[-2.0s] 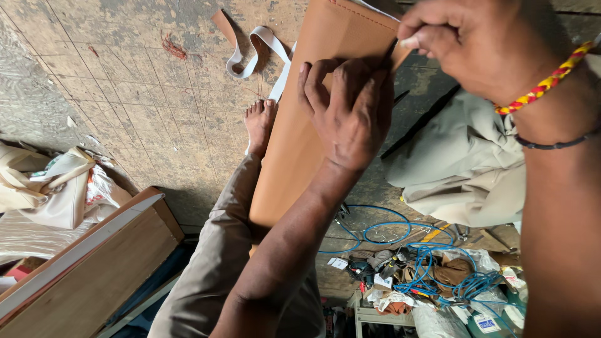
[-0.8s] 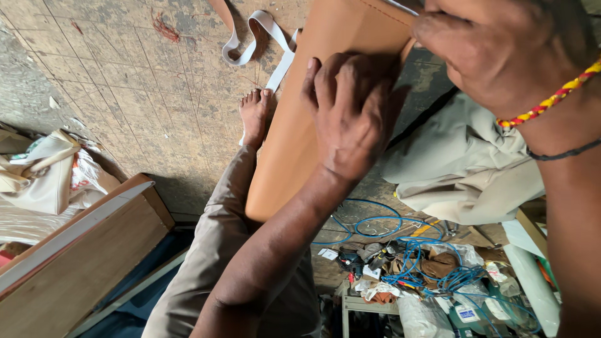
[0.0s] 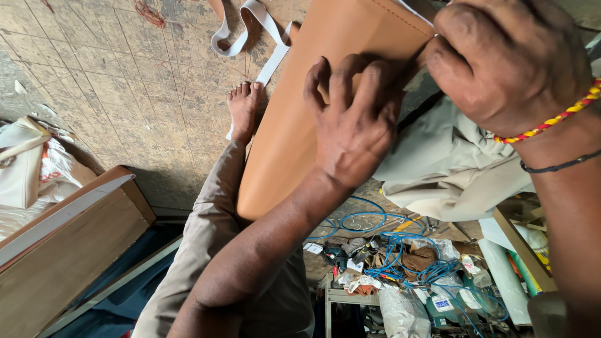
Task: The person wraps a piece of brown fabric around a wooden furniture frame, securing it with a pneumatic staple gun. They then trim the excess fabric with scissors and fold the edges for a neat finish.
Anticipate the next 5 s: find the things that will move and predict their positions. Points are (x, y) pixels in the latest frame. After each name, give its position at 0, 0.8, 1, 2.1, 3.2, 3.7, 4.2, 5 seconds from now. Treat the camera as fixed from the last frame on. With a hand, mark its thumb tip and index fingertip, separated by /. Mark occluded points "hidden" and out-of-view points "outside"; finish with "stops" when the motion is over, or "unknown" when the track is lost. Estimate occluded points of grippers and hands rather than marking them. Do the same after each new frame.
brown fabric-covered wooden panel: (297, 122) (303, 117) (304, 114) (306, 115) (297, 112) (295, 116) (298, 143) hidden
left hand: (395, 100)/(389, 88) (396, 105)/(405, 89) (400, 105)/(413, 88) (407, 103)/(409, 91) (393, 102)/(395, 95) (381, 88)/(372, 84) (357, 79)/(384, 34) unknown
right hand: (446, 46)/(455, 53) (454, 54)/(467, 36) (447, 47)/(443, 46) (453, 49)/(455, 54) (446, 49)/(443, 44) unknown

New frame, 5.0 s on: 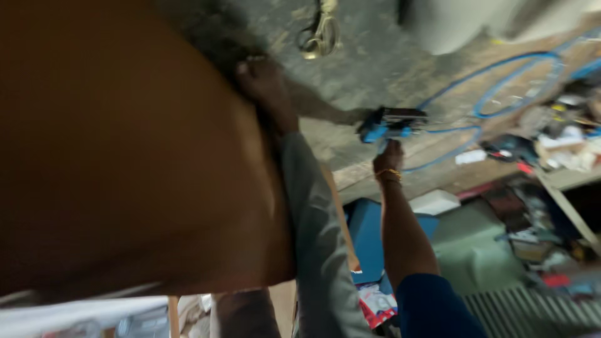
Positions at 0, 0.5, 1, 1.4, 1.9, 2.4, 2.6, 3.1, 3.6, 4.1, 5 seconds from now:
brown fabric-covered wooden panel: hidden hidden hidden outside (67, 249) (85, 245) (81, 247) (95, 240) (93, 244) (104, 240) (269, 202)
blue pneumatic staple gun: (390, 125) (393, 121) (372, 118) (375, 114) hidden hidden hidden hidden hidden hidden (410, 132)
right hand: (385, 148)/(394, 132) (374, 134)/(390, 114) (356, 127)/(371, 112) (362, 126)/(376, 111) unknown

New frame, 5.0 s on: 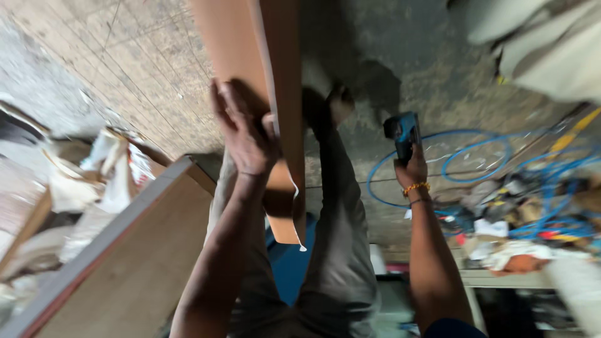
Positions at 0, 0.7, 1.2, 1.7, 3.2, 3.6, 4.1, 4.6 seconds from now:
brown fabric-covered wooden panel: (263, 84) (267, 150) (242, 156) (257, 194) hidden hidden hidden hidden
blue pneumatic staple gun: (404, 134) (400, 157) (388, 142) stops
left hand: (271, 122)/(229, 94) (298, 199)/(264, 192) (246, 213)/(220, 206) (232, 263)/(205, 231) unknown
right hand: (394, 153)/(412, 133) (390, 172)/(403, 156) (381, 149)/(394, 131) (371, 186)/(357, 176) unknown

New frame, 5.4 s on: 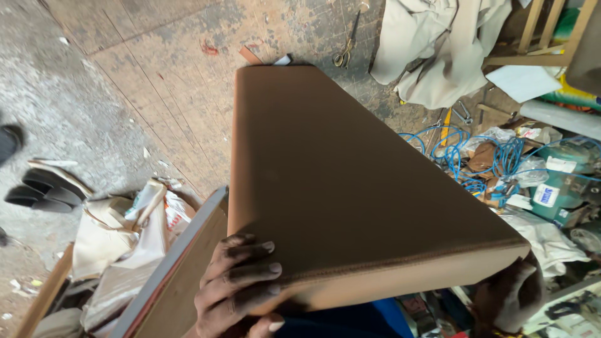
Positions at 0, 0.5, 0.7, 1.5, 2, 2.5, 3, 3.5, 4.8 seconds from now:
brown fabric-covered wooden panel: (338, 188) (336, 216) (333, 198) (329, 218) (380, 252) (418, 248) (418, 238) (438, 250) (444, 252)
left hand: (277, 314)/(270, 285) outside/(289, 319) (329, 284)/(345, 243) (318, 150)/(311, 125) (420, 277)/(452, 263) (422, 271)/(428, 267) (426, 274)/(432, 264) (431, 282)/(436, 284) (434, 295)/(436, 282)
right hand: (531, 264)/(506, 246) (485, 256)/(482, 236) (486, 261)/(484, 239) (448, 248)/(460, 222) (421, 264)/(449, 249) (428, 270)/(426, 264) (417, 245)/(412, 240) (413, 269)/(417, 261) (413, 275)/(420, 269)

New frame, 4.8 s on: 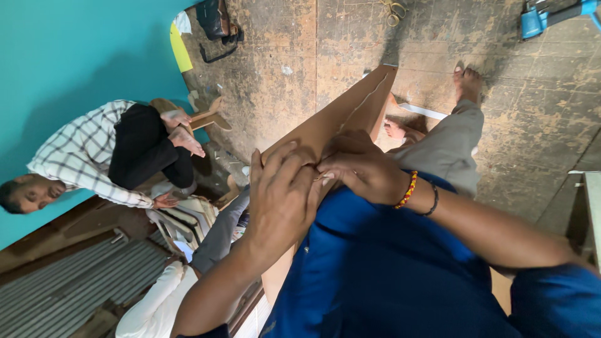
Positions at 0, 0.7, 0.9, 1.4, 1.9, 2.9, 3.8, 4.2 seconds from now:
brown fabric-covered wooden panel: (324, 141) (328, 133) (321, 137) (316, 145) (303, 151) (339, 147) (299, 154) (308, 161)
blue pneumatic staple gun: (552, 17) (552, 17) (552, 17) (552, 17) (552, 17) (549, 9) (493, 27) (384, 103)
left hand: (323, 180)/(315, 171) (324, 182)/(313, 185) (323, 177)/(313, 187) (324, 175)/(316, 191) (295, 160)/(270, 151) (444, 118)/(431, 128) (341, 125)/(301, 121) (330, 170)/(277, 161)
right hand: (332, 174)/(324, 167) (334, 171)/(329, 169) (333, 163)/(328, 165) (332, 165)/(330, 164) (314, 161)/(314, 153) (561, 28)/(558, 5) (522, 48)/(513, 52) (443, 133)/(428, 137)

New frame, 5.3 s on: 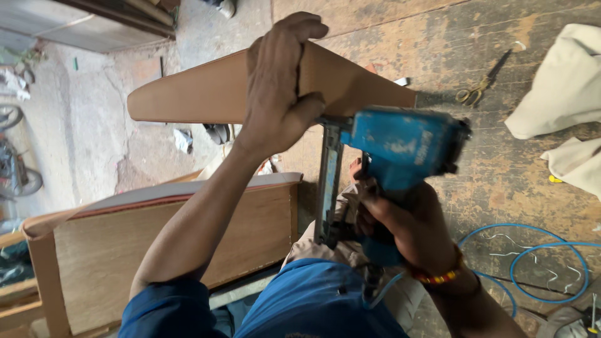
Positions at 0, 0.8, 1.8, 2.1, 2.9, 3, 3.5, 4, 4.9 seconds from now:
brown fabric-covered wooden panel: (272, 89) (275, 72) (249, 70) (295, 50) (351, 55) (348, 54) (346, 56) stops
blue pneumatic staple gun: (390, 164) (489, 317) (433, 220) (449, 171) (468, 157) hidden hidden hidden hidden
left hand: (315, 104)/(317, 39) (320, 140)/(363, 65) (231, 92)/(245, 41) (253, 85)/(258, 33) (300, 94)/(300, 66) (306, 90)/(305, 66) (343, 75)/(343, 68) (343, 63)/(338, 62) (348, 79)/(347, 76)
right hand: (372, 197)/(362, 189) (461, 316)/(483, 323) (417, 228)/(434, 236) (433, 186)/(456, 185) (443, 189)/(454, 190) (456, 163)/(467, 162) (363, 62)/(362, 58) (359, 56)/(365, 50) (370, 63)/(367, 62)

